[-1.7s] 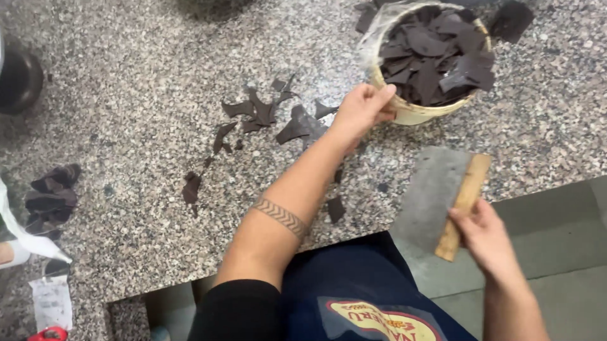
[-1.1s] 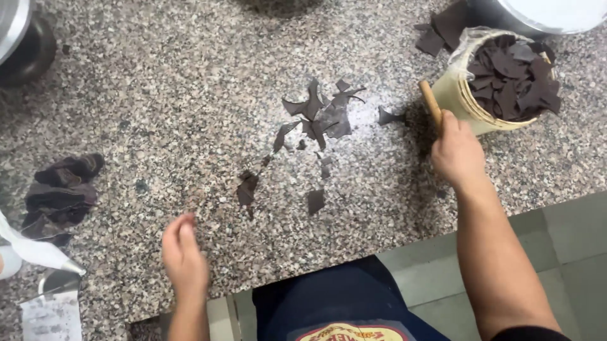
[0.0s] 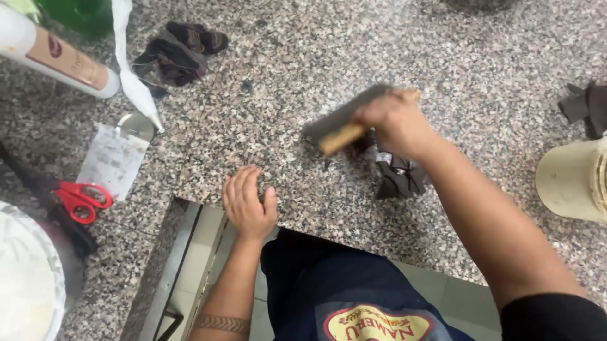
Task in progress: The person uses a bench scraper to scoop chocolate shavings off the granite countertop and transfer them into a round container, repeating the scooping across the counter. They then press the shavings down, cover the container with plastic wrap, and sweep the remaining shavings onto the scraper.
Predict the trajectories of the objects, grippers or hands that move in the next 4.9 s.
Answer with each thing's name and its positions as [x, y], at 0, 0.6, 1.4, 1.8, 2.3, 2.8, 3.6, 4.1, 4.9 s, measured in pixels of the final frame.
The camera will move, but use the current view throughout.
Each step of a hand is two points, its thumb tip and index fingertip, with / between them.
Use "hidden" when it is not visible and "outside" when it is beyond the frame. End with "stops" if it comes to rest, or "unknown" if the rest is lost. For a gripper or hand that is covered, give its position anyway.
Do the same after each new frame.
metal bench scraper with wooden handle: [353, 120] [446, 163] [407, 187] [442, 174] outside outside outside outside outside
pile of dark chocolate shavings: [391, 170] [400, 178] [395, 175] [430, 159] outside outside stops
left hand: [272, 187]/[257, 170] [299, 184]/[282, 161] [407, 154]/[402, 133] [386, 122]/[404, 92] [367, 148]/[358, 120] stops
right hand: [375, 120]/[360, 116] [485, 181]/[478, 160] [417, 191]/[409, 189] [468, 190]/[457, 184] outside outside outside outside outside

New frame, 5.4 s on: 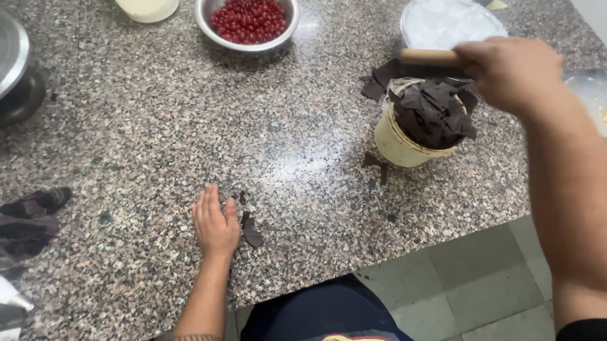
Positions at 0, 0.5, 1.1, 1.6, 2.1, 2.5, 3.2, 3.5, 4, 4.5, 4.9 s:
metal bench scraper with wooden handle: [438, 64] [480, 141] [392, 192] [297, 185] [307, 214] [294, 249] [492, 99] [533, 67] [480, 183] [451, 171] [451, 171]
round cream plastic container: [423, 123] [423, 123] [423, 123] [423, 123] [423, 123] [423, 123] [423, 123] [423, 123] [397, 143] [307, 200] [316, 199]
pile of dark chocolate shavings: [432, 109] [432, 109] [432, 109] [432, 109] [432, 109] [432, 109] [432, 109] [432, 109] [400, 137] [309, 195] [309, 191]
clear plastic wrap: [398, 88] [398, 88] [398, 88] [398, 88] [398, 88] [398, 88] [398, 88] [398, 88] [371, 106] [272, 166] [281, 163]
left hand: [229, 201]/[211, 186] [240, 198]/[219, 184] [229, 220]/[212, 201] [200, 231]/[185, 209] [203, 238]/[177, 229] [279, 229]/[253, 211] [261, 180]/[271, 171] [373, 145]/[373, 151] [363, 160]/[356, 166] [244, 206]/[259, 199] [271, 176]/[277, 168]
right hand: [472, 76]/[451, 58] [505, 177]/[500, 160] [400, 192]/[400, 177] [303, 182]/[303, 167] [332, 212]/[323, 199] [307, 247]/[311, 240] [481, 128]/[491, 112] [521, 97]/[546, 89] [501, 181]/[495, 180] [388, 175]/[387, 150] [311, 225]/[302, 182]

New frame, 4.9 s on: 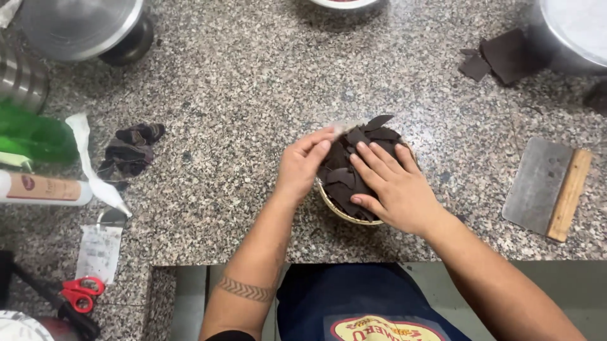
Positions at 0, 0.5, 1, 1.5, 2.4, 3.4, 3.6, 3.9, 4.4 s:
round cream plastic container: [365, 175] [360, 172] [360, 172] [360, 172] [360, 172] [351, 176] [363, 165] [360, 162] [354, 160]
clear plastic wrap: [338, 131] [358, 121] [353, 115] [356, 142] [353, 168] [351, 175] [363, 160] [358, 159] [352, 158]
left hand: [325, 141]/[333, 135] [349, 122]/[349, 109] [340, 124]/[342, 93] [316, 153]/[313, 146] [308, 210]/[304, 178] [346, 146]/[346, 117] [333, 148]/[337, 126] [331, 141]/[335, 120] [323, 135]/[328, 118]
right hand: [354, 199]/[355, 154] [398, 129]/[394, 114] [368, 111]/[372, 107] [410, 144]/[404, 141] [439, 199]/[435, 171] [383, 167]/[378, 142] [408, 150]/[394, 131] [387, 170]/[376, 144] [365, 192]/[364, 163]

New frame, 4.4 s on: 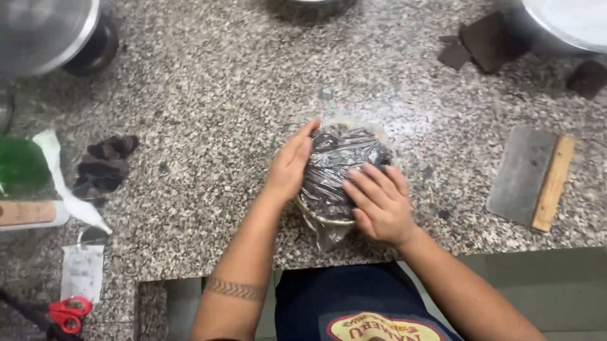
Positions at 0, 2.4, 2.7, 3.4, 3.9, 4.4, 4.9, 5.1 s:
round cream plastic container: [343, 175] hidden hidden hidden hidden [200, 329] stops
left hand: [310, 150]/[314, 132] outside outside outside outside [330, 283]/[300, 255] [403, 157]/[383, 124] [395, 150]/[392, 128]

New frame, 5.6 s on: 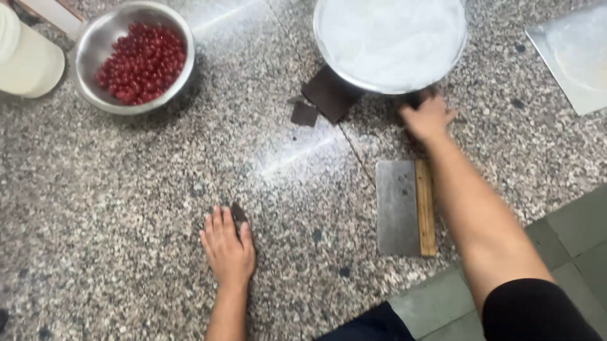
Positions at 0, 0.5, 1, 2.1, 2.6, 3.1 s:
large dark chocolate slab: [331, 93] [331, 93] [292, 96] [266, 218] [266, 212] [247, 236]
thick dark chocolate chunk: [415, 99] [365, 114] hidden hidden [320, 227] [367, 196]
small flat chocolate square: [303, 115] [303, 115] [273, 126] [242, 208] [225, 221] [209, 247]
left hand: [243, 225]/[223, 207] [253, 227]/[229, 209] [253, 226]/[228, 209] [251, 222]/[223, 205] [287, 235]/[245, 195] [231, 251]/[245, 211]
right hand: [400, 109]/[424, 89] [356, 125]/[372, 98] [294, 126]/[298, 101] [311, 132]/[315, 109] [337, 250]/[323, 226] [386, 193]/[384, 170]

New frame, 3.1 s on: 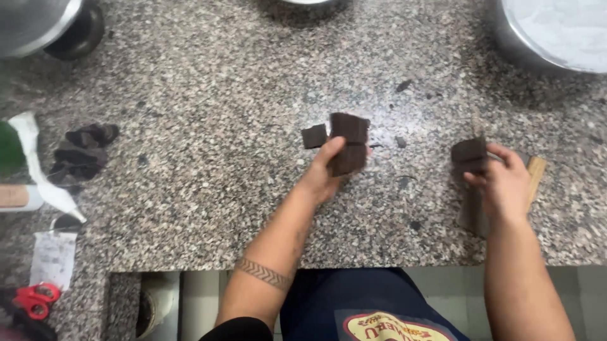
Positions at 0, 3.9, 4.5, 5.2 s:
metal bench scraper with wooden handle: [503, 189] hidden [477, 168] [431, 59]
left hand: [341, 143]/[351, 123] [211, 317]/[203, 307] [229, 194]/[210, 176] [276, 296]/[284, 283]
right hand: [479, 165]/[485, 145] [224, 305]/[232, 296] [473, 174]/[511, 165] [442, 47]/[455, 29]

